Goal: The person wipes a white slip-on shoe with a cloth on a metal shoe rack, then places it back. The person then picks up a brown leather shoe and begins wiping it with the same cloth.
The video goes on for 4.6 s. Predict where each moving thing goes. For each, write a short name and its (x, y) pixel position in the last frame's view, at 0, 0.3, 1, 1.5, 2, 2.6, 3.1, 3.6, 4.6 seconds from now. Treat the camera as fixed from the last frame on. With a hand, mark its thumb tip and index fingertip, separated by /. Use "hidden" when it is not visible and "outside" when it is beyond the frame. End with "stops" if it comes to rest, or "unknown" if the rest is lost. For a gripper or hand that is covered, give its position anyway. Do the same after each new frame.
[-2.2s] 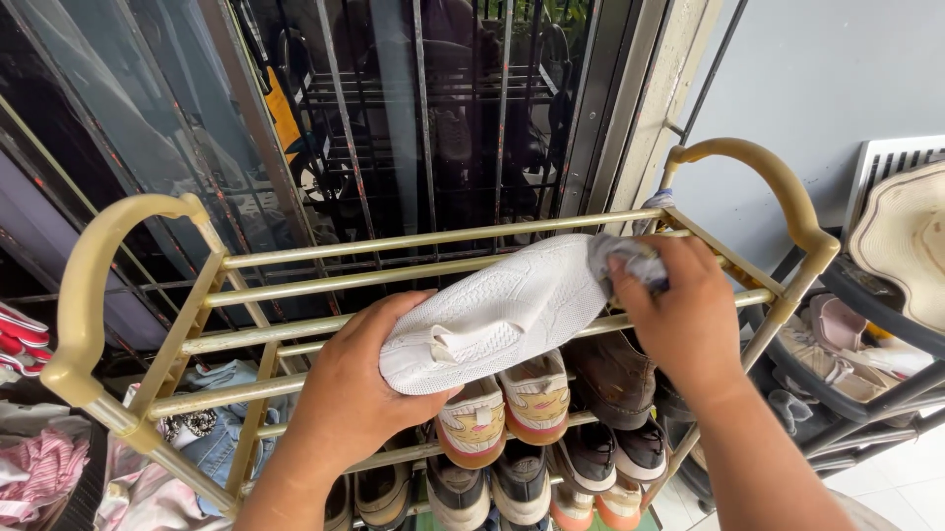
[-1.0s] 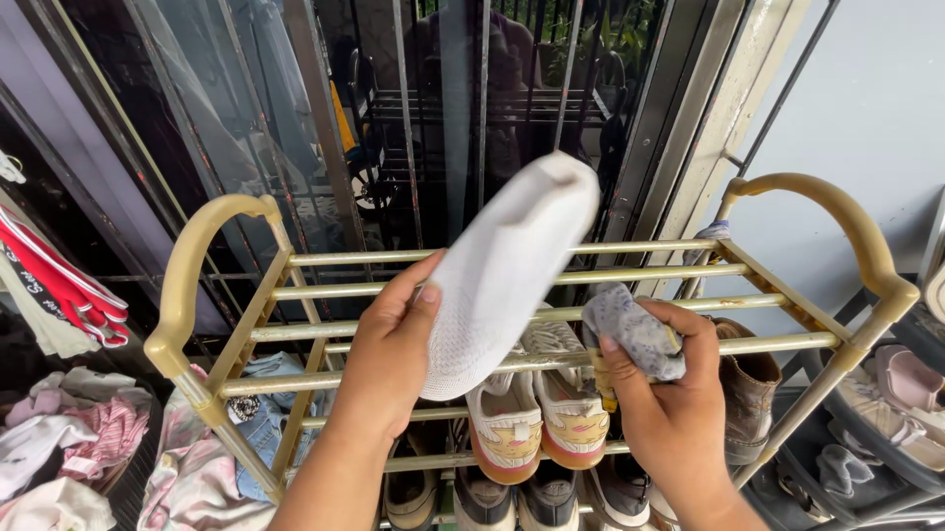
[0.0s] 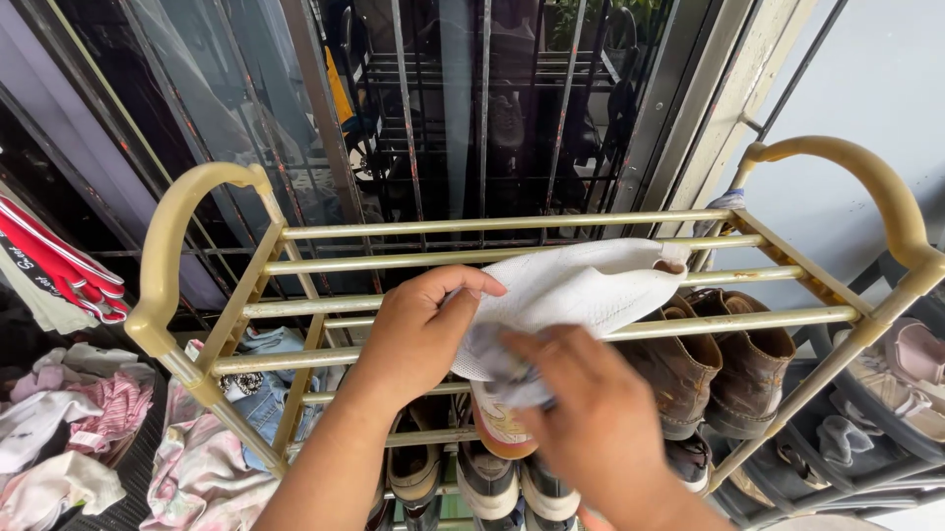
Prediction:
gray and yellow patterned cloth: (509, 364) (649, 300) (650, 310) (640, 302) (651, 322) (628, 302) (629, 303) (605, 313) (709, 284)
left hand: (473, 294)/(497, 293) (481, 291)/(500, 287) (519, 344)/(504, 315) (507, 312)/(495, 318) (504, 308)/(492, 310) (490, 289)/(503, 307) (456, 271)/(498, 301) (527, 341)/(502, 307) (509, 321)/(491, 323)
right hand: (511, 398)/(512, 341) (646, 318)/(658, 278) (638, 328)/(665, 293) (624, 328)/(640, 284) (637, 337)/(661, 305) (620, 327)/(648, 287) (615, 329)/(639, 286) (595, 342)/(613, 300) (696, 297)/(722, 266)

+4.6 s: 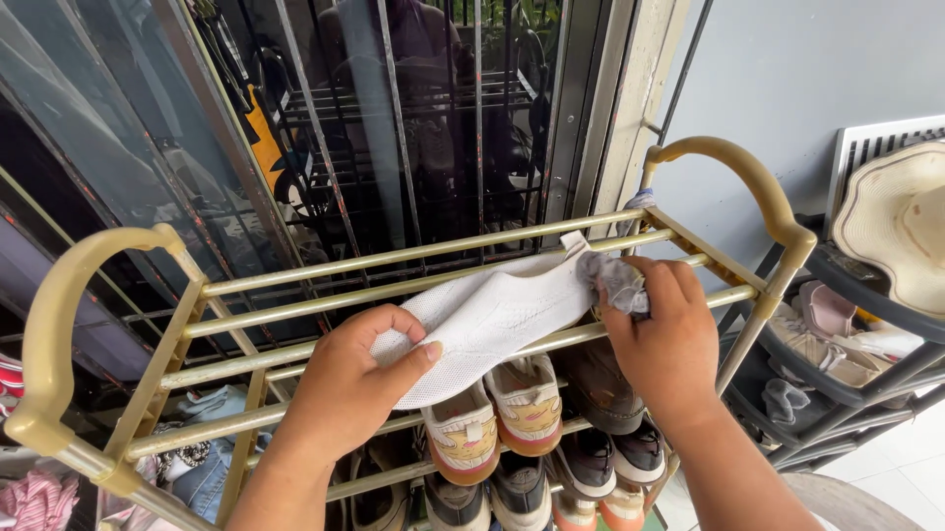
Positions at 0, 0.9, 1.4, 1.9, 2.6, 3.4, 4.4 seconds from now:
white slip-on shoe: (487, 324) (392, 311) (294, 376) (368, 514) (380, 424) (385, 382) (383, 395)
gray and yellow patterned cloth: (616, 283) (570, 344) (409, 468) outside (444, 475) (445, 424) (534, 412)
left hand: (435, 347)/(420, 351) (304, 335)/(328, 301) (316, 460)/(321, 402) outside outside/(304, 457) (405, 471)/(360, 430) (287, 496)/(272, 427)
right hand: (607, 296)/(624, 265) (528, 351)/(525, 298) (406, 507)/(394, 436) outside (417, 496)/(430, 454) (449, 452)/(445, 398) (517, 420)/(524, 390)

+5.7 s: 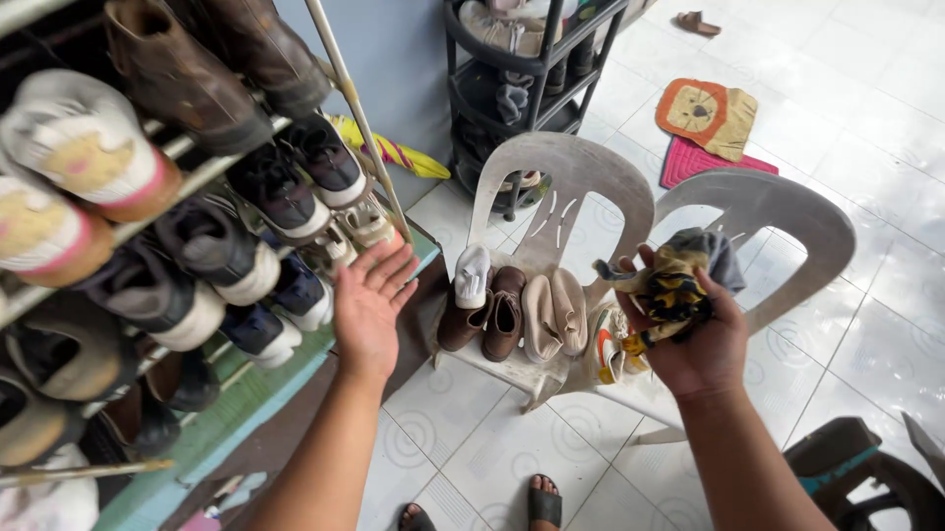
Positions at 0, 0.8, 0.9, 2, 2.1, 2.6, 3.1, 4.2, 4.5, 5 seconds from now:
white slip-on shoe: (472, 276) (466, 264) (465, 264) hidden hidden outside outside outside outside outside
gray and yellow patterned cloth: (676, 283) (586, 268) (588, 271) (102, 13) outside outside outside outside outside outside
left hand: (337, 268)/(386, 245) (480, 299)/(450, 276) (478, 295)/(451, 277) outside outside outside outside outside outside outside
right hand: (702, 273)/(663, 248) (597, 257)/(574, 250) (600, 260)/(577, 254) (117, 37)/outside (5, 17)/outside outside outside outside outside outside

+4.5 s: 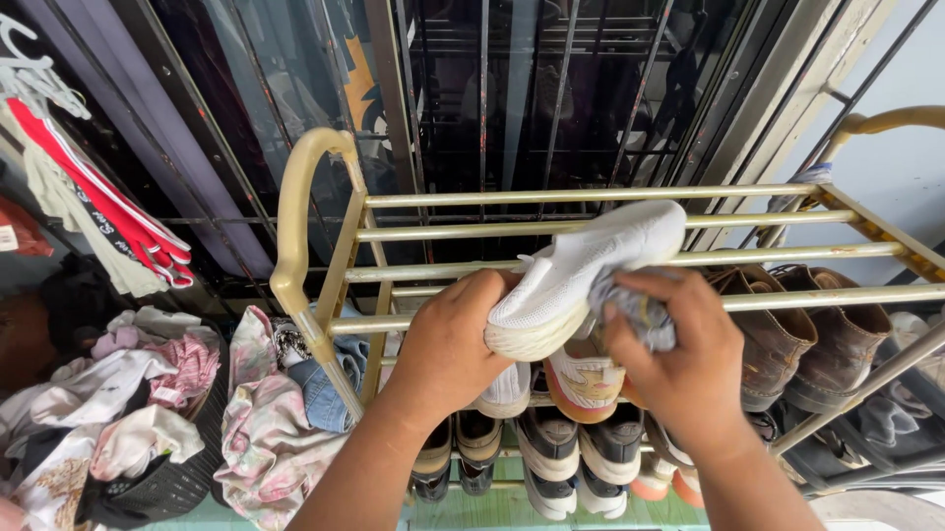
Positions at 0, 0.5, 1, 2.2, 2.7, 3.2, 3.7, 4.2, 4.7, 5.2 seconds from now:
white slip-on shoe: (582, 274) (628, 261) (639, 251) (639, 252) (651, 248) (665, 241) (661, 241) (666, 245) (656, 247) (655, 259)
gray and yellow patterned cloth: (635, 308) (688, 312) (714, 311) (716, 326) (743, 335) (767, 318) (767, 314) (765, 316) (732, 307) (708, 296)
left hand: (530, 336)/(504, 299) (603, 320)/(597, 277) (635, 309)/(620, 278) (639, 298)/(621, 281) (660, 317)/(653, 286) (681, 310)/(683, 274) (682, 314)/(675, 278) (685, 312)/(677, 278) (649, 310)/(646, 270) (624, 336)/(615, 285)
right hand: (604, 318)/(620, 284) (654, 322)/(669, 288) (686, 318)/(703, 290) (686, 328)/(706, 306) (701, 340)/(728, 309) (739, 308)/(763, 288) (726, 314)/(760, 295) (729, 312)/(767, 292) (700, 307)/(728, 283) (674, 304)/(698, 273)

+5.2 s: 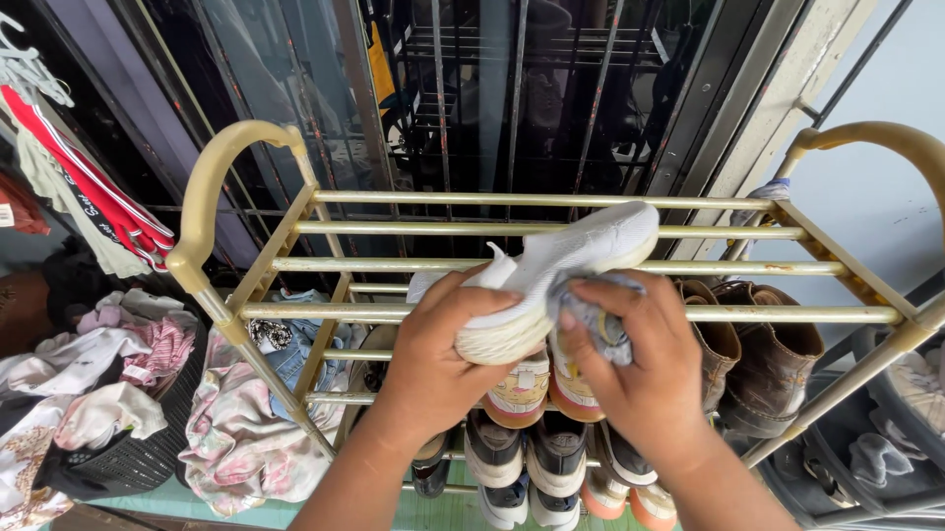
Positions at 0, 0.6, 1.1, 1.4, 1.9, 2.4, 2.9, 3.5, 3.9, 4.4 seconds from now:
white slip-on shoe: (555, 274) (562, 279) (538, 268) (538, 253) (563, 263) (554, 273) (562, 269) stops
gray and yellow patterned cloth: (598, 314) (601, 326) (670, 294) (716, 291) (749, 283) (714, 273) (709, 262) (594, 301) (611, 290) (613, 294)
left hand: (524, 350)/(511, 298) (520, 347)/(497, 316) (492, 319)/(462, 283) (503, 298)/(451, 269) (509, 286)/(465, 267) (521, 312)/(463, 280) (520, 314)/(465, 286) (518, 311)/(466, 282) (518, 314)/(467, 287) (521, 317)/(470, 290)
right hand: (567, 320)/(588, 290) (577, 336)/(588, 299) (628, 312)/(668, 269) (705, 296)/(740, 271) (713, 284)/(768, 254) (681, 283)/(739, 254) (681, 269)/(720, 242) (578, 303)/(613, 276) (586, 307)/(613, 275) (591, 302)/(619, 276)

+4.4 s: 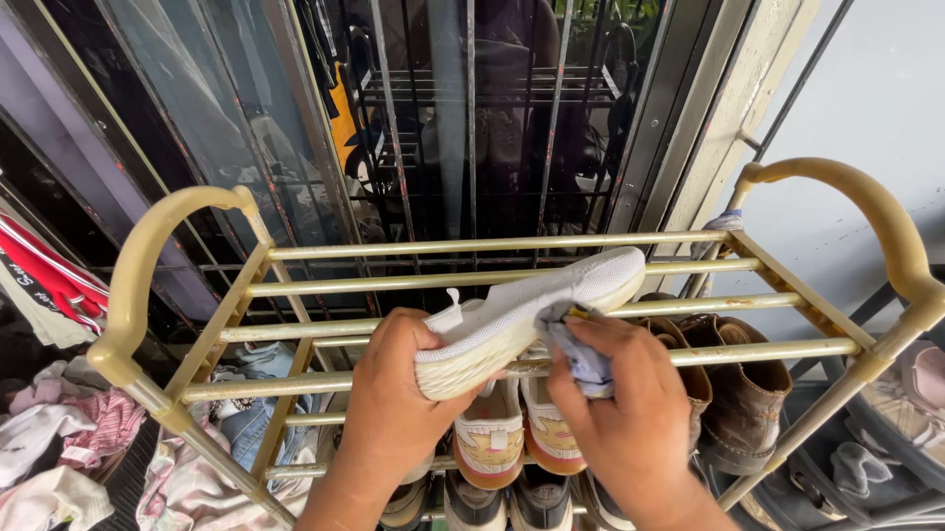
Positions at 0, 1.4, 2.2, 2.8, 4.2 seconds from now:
gray and yellow patterned cloth: (579, 347) (553, 361) (544, 362) (546, 372) (657, 329)
left hand: (488, 373)/(431, 349) (482, 378)/(433, 347) (485, 380)/(435, 352) (481, 372)/(429, 345) (451, 385)/(400, 353)
right hand: (558, 355)/(584, 328) (533, 385)/(550, 344) (520, 378)/(545, 343) (524, 375)/(546, 340) (660, 316)/(691, 294)

